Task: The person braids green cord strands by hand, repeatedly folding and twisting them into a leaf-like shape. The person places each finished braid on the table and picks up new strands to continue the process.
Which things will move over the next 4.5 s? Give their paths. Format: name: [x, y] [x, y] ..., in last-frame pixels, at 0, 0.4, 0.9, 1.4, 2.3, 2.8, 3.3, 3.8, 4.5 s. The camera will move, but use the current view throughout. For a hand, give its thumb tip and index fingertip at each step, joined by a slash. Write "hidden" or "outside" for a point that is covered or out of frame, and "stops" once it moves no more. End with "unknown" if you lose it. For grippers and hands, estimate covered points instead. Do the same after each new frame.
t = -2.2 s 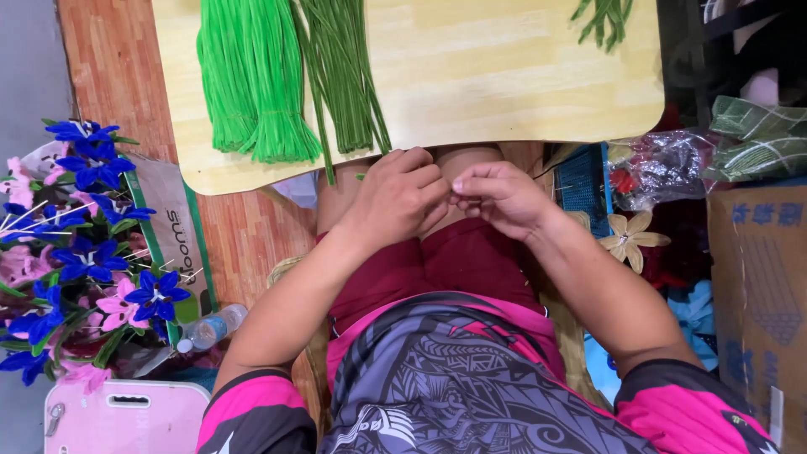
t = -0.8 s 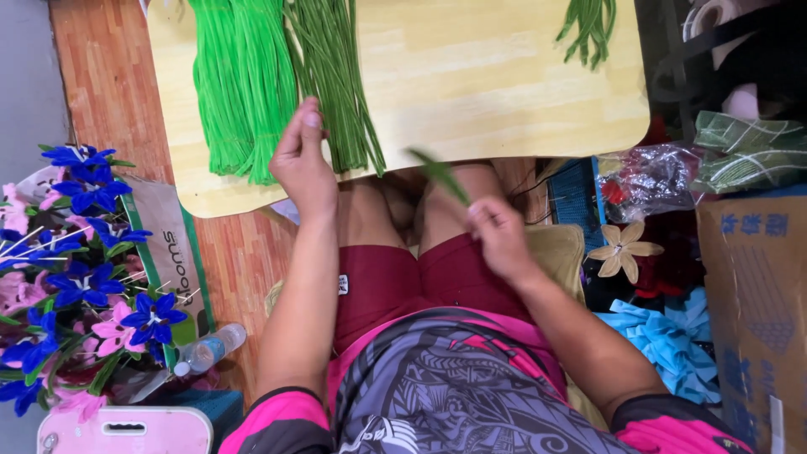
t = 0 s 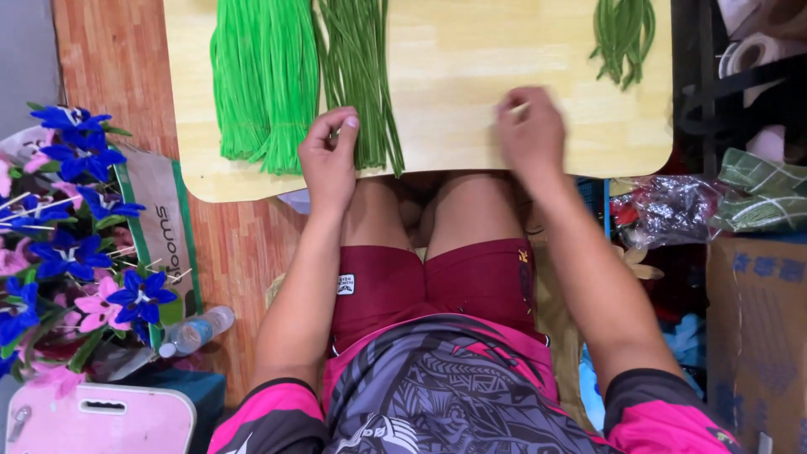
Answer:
dark green cord strand: hidden [377, 126] [410, 195] [483, 207] [457, 203] [454, 209] [448, 199] [425, 190] [381, 147]
left hand: [350, 119]/[353, 116] [366, 125]/[367, 117] [320, 91]/[349, 81] [486, 171]/[516, 161] [420, 129]/[427, 146] [405, 138]/[409, 143] [394, 140]/[397, 146] [331, 125]/[345, 125] [378, 160]/[380, 149]
right hand: [508, 106]/[507, 100] [376, 126]/[380, 112] [429, 226]/[417, 215] [482, 227]/[481, 238] [469, 235]/[480, 220] [461, 229]/[467, 198] [467, 208]/[461, 204] [470, 208]/[469, 192] [392, 117]/[403, 105]

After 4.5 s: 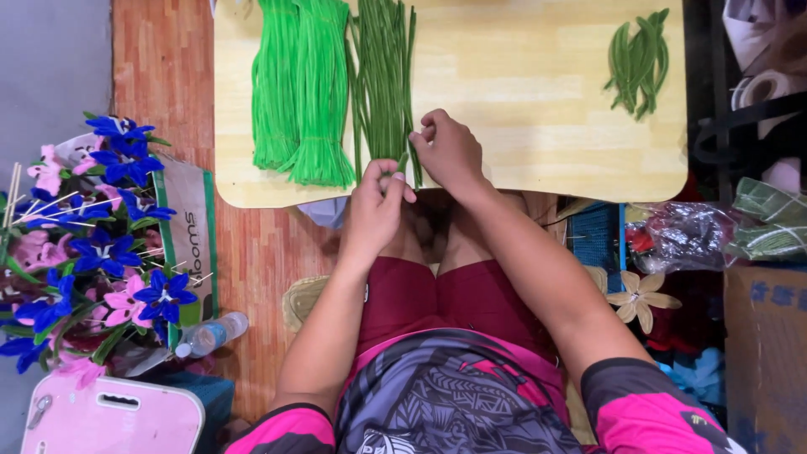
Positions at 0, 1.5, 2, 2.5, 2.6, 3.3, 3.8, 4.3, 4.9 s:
dark green cord strand: [401, 164] [484, 182] [395, 219] [406, 231] [409, 234] [426, 252] [428, 255] [480, 292] [457, 235]
dark green cord strand: [411, 126] [506, 287] [428, 187] [516, 283] [521, 296] [522, 300] [520, 287] [548, 210] [534, 200]
left hand: [398, 176]/[400, 166] [484, 192]/[482, 185] [377, 143]/[397, 153] [503, 222]/[501, 234] [516, 232]/[510, 246] [516, 242]/[500, 256] [515, 242]/[501, 258] [520, 241]/[526, 246] [486, 234]/[487, 230]
right hand: [412, 137]/[423, 127] [498, 239]/[503, 265] [508, 247]/[504, 234] [563, 216]/[566, 209] [553, 216]/[560, 201] [522, 216]/[530, 198] [536, 203]/[536, 196] [621, 185]/[626, 179] [610, 149]/[620, 144]

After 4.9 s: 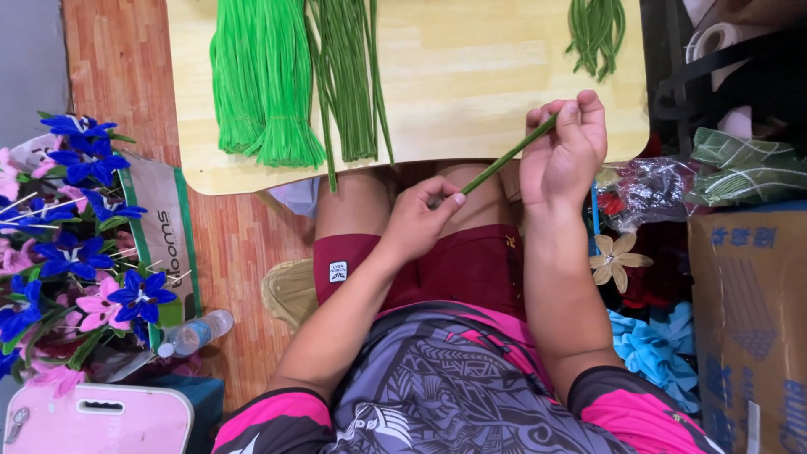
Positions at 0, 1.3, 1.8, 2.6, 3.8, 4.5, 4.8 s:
dark green cord strand: [432, 202] [350, 211] [365, 189] [421, 278] [424, 277] [371, 210] [464, 221]
dark green cord strand: [504, 159] [447, 187] [507, 194] [494, 283] [517, 270] [502, 168] [501, 174]
left hand: [461, 198]/[461, 194] [426, 186]/[424, 184] [444, 203]/[448, 196] [459, 238]/[458, 247] [467, 236]/[466, 248] [460, 232]/[462, 221] [463, 221]/[454, 222]
right hand: [573, 101]/[582, 95] [467, 207]/[468, 197] [458, 196]/[455, 189] [486, 232]/[467, 244] [469, 240]/[467, 241] [476, 222]/[475, 222] [467, 215]/[470, 217]

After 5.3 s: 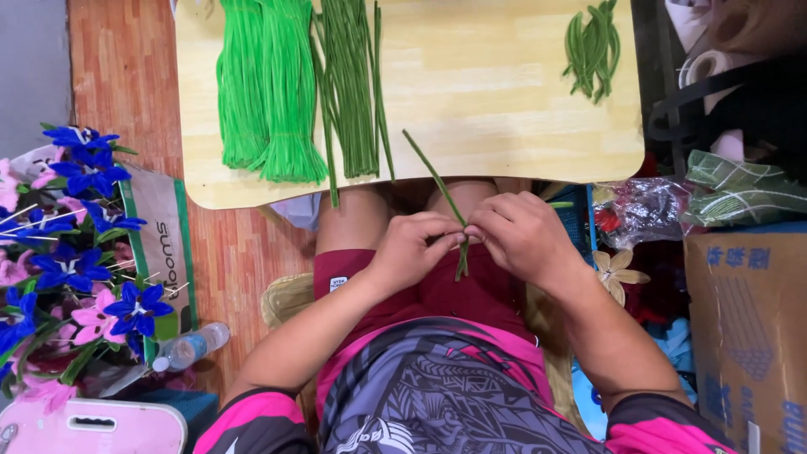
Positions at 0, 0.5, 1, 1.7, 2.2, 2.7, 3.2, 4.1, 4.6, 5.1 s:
dark green cord strand: [464, 246] [465, 263] [467, 211] [460, 198] [456, 218] [454, 201] [453, 201] [453, 229] [455, 221] [445, 201]
dark green cord strand: [446, 195] [415, 262] [467, 211] [456, 221] [436, 248] [460, 241] [453, 201] [453, 229] [455, 221] [445, 201]
left hand: [461, 236]/[468, 233] [462, 238]/[465, 246] [450, 193]/[453, 192] [454, 203]/[451, 191] [444, 206]/[445, 208] [443, 189]/[443, 184] [444, 191]/[446, 188] [444, 219]/[443, 215] [438, 196]/[439, 197] [414, 175]/[416, 173]
right hand: [469, 225]/[472, 219] [470, 226]/[468, 224] [467, 211]/[467, 207] [468, 202]/[466, 202] [464, 215]/[462, 219] [464, 207]/[460, 200] [461, 208]/[456, 209] [453, 228]/[446, 231] [453, 218]/[448, 216] [465, 214]/[458, 210]

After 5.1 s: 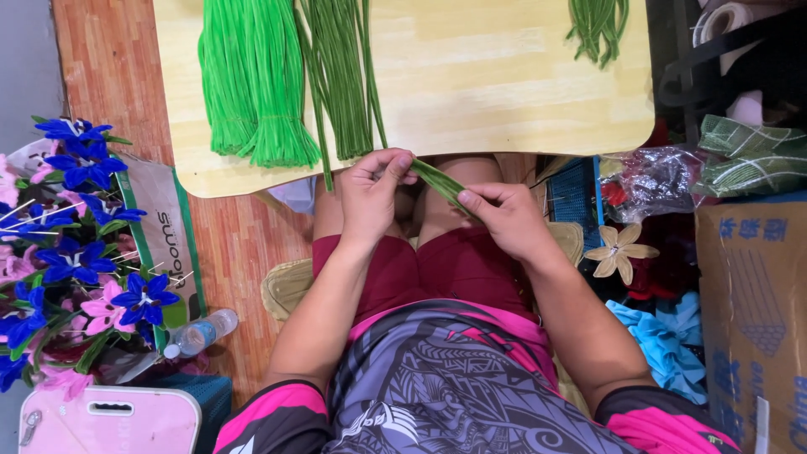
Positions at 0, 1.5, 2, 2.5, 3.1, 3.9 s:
dark green cord strand: [439, 182] [433, 143] [418, 162] [414, 158] [424, 165] [435, 184]
dark green cord strand: [439, 182] [433, 143] [418, 162] [414, 158] [424, 165] [435, 184]
left hand: [405, 156]/[408, 154] [461, 219]/[468, 169] [425, 207]/[456, 151] [431, 208]/[447, 142] [381, 148]/[369, 141] [452, 182]/[449, 185]
right hand: [460, 194]/[454, 190] [472, 169]/[466, 188] [456, 187]/[466, 158] [468, 173]/[467, 167] [477, 172]/[477, 173] [466, 184]/[465, 175]

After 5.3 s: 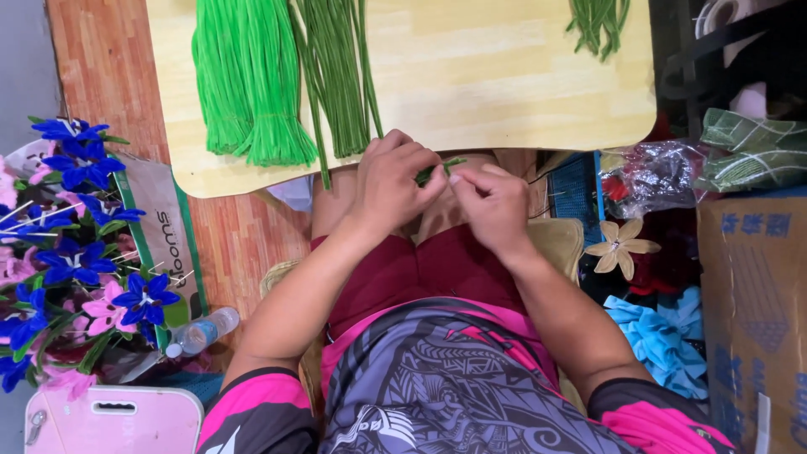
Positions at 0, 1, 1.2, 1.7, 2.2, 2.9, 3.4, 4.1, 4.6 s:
dark green cord strand: [429, 173] [425, 187] [424, 194] [432, 205] [419, 195] [417, 118] [408, 144] [438, 149] [423, 167]
dark green cord strand: [429, 173] [425, 187] [424, 194] [432, 205] [419, 195] [417, 118] [408, 144] [438, 149] [423, 167]
left hand: [442, 165]/[435, 171] [442, 187]/[441, 192] [439, 196]/[433, 204] [446, 202]/[436, 208] [434, 199]/[439, 208] [454, 161]/[463, 157] [442, 145]/[440, 138] [443, 169]/[457, 142] [425, 165]/[429, 152]
right hand: [454, 180]/[449, 175] [451, 186]/[456, 183] [450, 190]/[454, 195] [452, 196]/[455, 184] [445, 196]/[444, 193] [449, 166]/[437, 181] [452, 179]/[451, 205] [468, 183]/[465, 201] [457, 195]/[456, 211]

